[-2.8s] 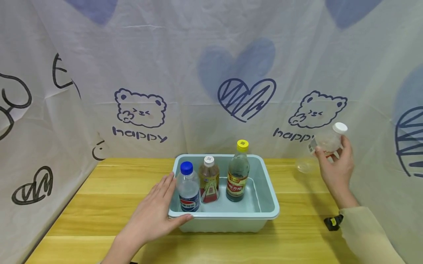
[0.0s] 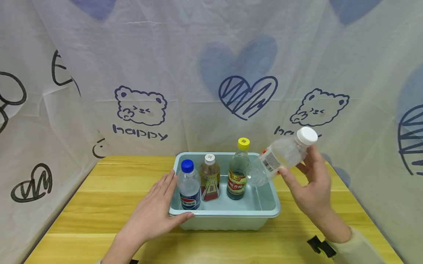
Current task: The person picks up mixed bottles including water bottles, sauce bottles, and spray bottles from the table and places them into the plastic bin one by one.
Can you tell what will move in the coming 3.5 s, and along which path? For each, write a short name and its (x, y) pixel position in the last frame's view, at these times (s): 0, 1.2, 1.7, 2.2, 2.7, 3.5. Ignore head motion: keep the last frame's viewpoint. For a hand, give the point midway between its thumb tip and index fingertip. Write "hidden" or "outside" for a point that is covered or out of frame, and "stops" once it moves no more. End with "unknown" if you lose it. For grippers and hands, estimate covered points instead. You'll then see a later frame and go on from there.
clear plastic bottle with white cap: (280, 157) (238, 178) (224, 187) (215, 189) (214, 191) hidden
right hand: (284, 152) (241, 170) (224, 178) (216, 181) (215, 182) unknown

